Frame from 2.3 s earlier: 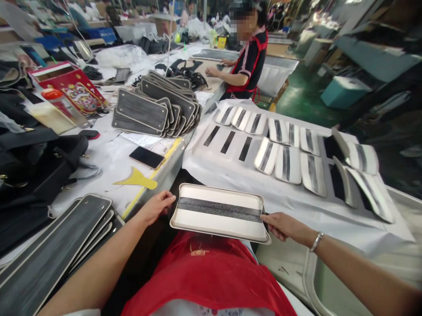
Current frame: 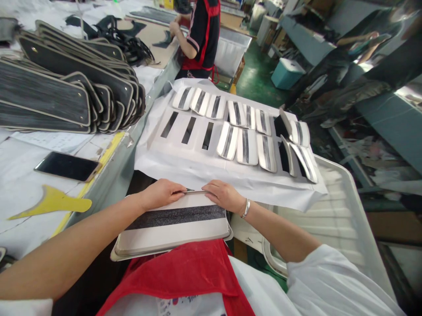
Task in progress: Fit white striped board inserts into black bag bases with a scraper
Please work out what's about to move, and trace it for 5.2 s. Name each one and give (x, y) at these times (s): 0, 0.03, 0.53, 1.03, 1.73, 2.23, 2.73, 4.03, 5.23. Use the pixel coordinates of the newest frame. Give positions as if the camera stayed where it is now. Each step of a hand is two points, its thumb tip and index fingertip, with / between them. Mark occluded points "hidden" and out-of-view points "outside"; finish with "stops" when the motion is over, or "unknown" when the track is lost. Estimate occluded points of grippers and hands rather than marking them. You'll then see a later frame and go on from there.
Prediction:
black bag with beige-trimmed base: (175, 239) (175, 239) (176, 238) (175, 240) (176, 239) (178, 237) (177, 238) (174, 239) (176, 229)
left hand: (183, 195)/(187, 194) (182, 195)/(187, 194) (179, 196)/(185, 196) (176, 200)/(184, 199) (170, 201)/(180, 200) (153, 197)/(165, 196) (150, 201)/(163, 199) (136, 205)/(152, 201) (166, 257)/(169, 249)
right hand: (206, 195)/(202, 191) (206, 195)/(202, 191) (206, 195)/(202, 193) (206, 199)/(204, 198) (187, 198)/(191, 193) (176, 198)/(182, 193) (163, 199)/(170, 194) (180, 199)/(186, 193) (184, 255)/(187, 250)

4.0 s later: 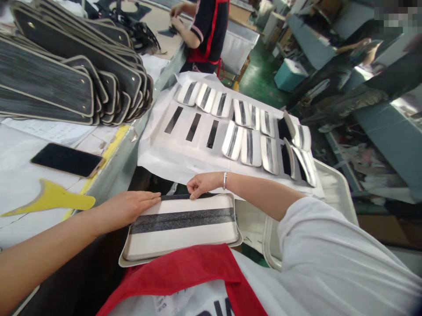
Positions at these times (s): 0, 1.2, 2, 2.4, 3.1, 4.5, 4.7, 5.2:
black bag with beige-trimmed base: (183, 241) (185, 241) (184, 238) (183, 241) (183, 244) (180, 254) (179, 252) (179, 248)
left hand: (145, 205)/(162, 201) (179, 261)/(181, 252) (181, 251)/(180, 253) (185, 250)/(188, 244) (190, 260)/(196, 250) (141, 268)/(142, 255) (134, 264)/(138, 260) (137, 263)/(140, 262)
right hand: (192, 201)/(197, 194) (198, 260)/(199, 253) (194, 246)/(198, 248) (197, 243)/(199, 237) (216, 244)/(219, 246) (192, 252)/(187, 239) (167, 255)/(166, 254) (166, 251)/(169, 255)

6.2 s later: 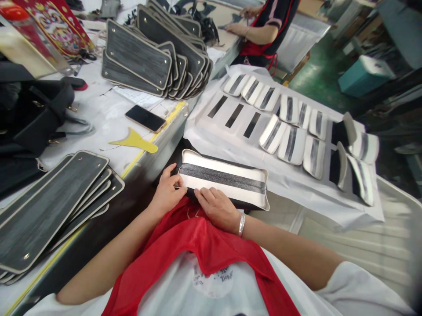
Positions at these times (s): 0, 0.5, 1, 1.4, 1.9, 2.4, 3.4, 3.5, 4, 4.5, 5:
black bag with beige-trimmed base: (220, 197) (219, 197) (218, 200) (213, 195) (216, 192) (225, 191) stops
yellow plastic scraper: (134, 140) (134, 140) (134, 140) (134, 140) (135, 143) (250, 189) (275, 184) (277, 183) (277, 183) (278, 181) (278, 178)
left hand: (184, 186)/(182, 189) (191, 186)/(182, 191) (187, 185)/(183, 187) (168, 166)/(162, 146) (142, 153)/(150, 149) (234, 213)/(253, 217) (263, 173)/(266, 163) (261, 173)/(264, 163) (261, 173)/(270, 167) (261, 173)/(265, 168) (260, 174)/(261, 168)
right hand: (200, 204)/(194, 190) (221, 206)/(213, 196) (234, 211)/(230, 198) (216, 201)/(212, 189) (206, 191)/(198, 184) (258, 173)/(239, 181) (275, 168)/(271, 179) (275, 167)/(272, 177) (272, 166)/(270, 175) (268, 166)/(269, 174) (266, 166)/(266, 173)

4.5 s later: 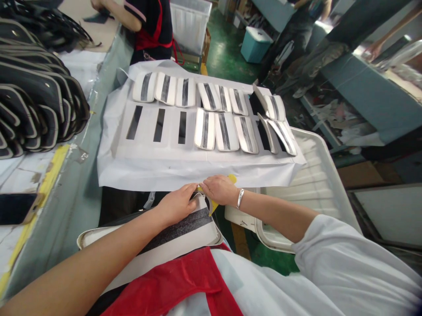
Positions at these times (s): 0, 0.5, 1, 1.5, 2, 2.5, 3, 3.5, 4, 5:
white board insert with dark stripe: (157, 240) (155, 241) (155, 240) (157, 239) (157, 238) (152, 244) (149, 249) stops
black bag with beige-trimmed base: (158, 253) (156, 255) (157, 255) (159, 255) (159, 256) (156, 276) (151, 281) stops
yellow plastic scraper: (216, 195) (215, 192) (216, 192) (220, 201) (221, 206) (234, 214) (242, 270) (237, 256) (237, 254) (233, 258)
left hand: (195, 200)/(200, 187) (194, 201)/(195, 189) (198, 203)/(197, 189) (207, 221)/(200, 191) (211, 226)/(200, 191) (200, 217)/(199, 196) (216, 263)/(213, 222) (218, 266)/(216, 243) (214, 263)/(214, 243) (210, 263)/(218, 238)
right hand: (200, 185)/(207, 189) (197, 188)/(203, 189) (198, 188)/(205, 190) (202, 192)/(208, 197) (204, 197)/(211, 201) (223, 199)/(225, 206) (232, 253)/(234, 253) (225, 251)/(224, 240) (225, 249)/(220, 241) (222, 250)/(215, 244)

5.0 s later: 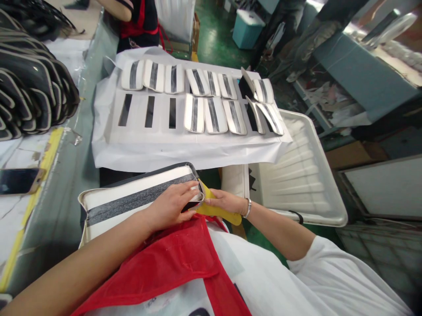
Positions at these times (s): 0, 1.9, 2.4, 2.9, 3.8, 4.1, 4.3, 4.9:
yellow plastic scraper: (214, 207) hidden hidden (212, 184) (214, 201) (212, 202) (211, 203) (210, 207)
left hand: (194, 211)/(201, 192) (201, 202)/(205, 182) (200, 199)/(204, 180) (200, 200)/(203, 182) (196, 200)/(198, 189) (190, 205)/(198, 197) stops
right hand: (205, 201)/(201, 202) (195, 181)/(189, 187) unknown

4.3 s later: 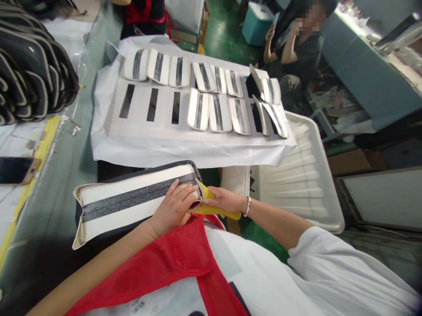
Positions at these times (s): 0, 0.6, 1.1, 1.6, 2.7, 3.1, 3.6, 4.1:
white board insert with dark stripe: (137, 197) (138, 197) (136, 197) (136, 198) (138, 199) (141, 197) (149, 192) (141, 199)
black bag with beige-trimmed base: (138, 222) (138, 221) (137, 222) (137, 222) (138, 223) (141, 218) (149, 213) (148, 220)
yellow plastic scraper: (212, 205) (210, 208) (212, 205) (213, 201) (204, 214) (208, 212) (219, 211) (232, 200)
left hand: (188, 208)/(197, 200) (188, 208)/(198, 198) (187, 207)/(197, 202) (195, 210)/(195, 202) (193, 188)/(192, 169) (213, 191)/(214, 179) (223, 185)/(216, 181) (201, 166)/(202, 163)
right hand: (203, 202)/(205, 200) (201, 204)/(203, 200) (202, 203)/(208, 201) (202, 200)/(204, 200) (200, 218)/(196, 211) (200, 213)/(198, 209) (210, 203)/(211, 204) (222, 199)/(220, 198)

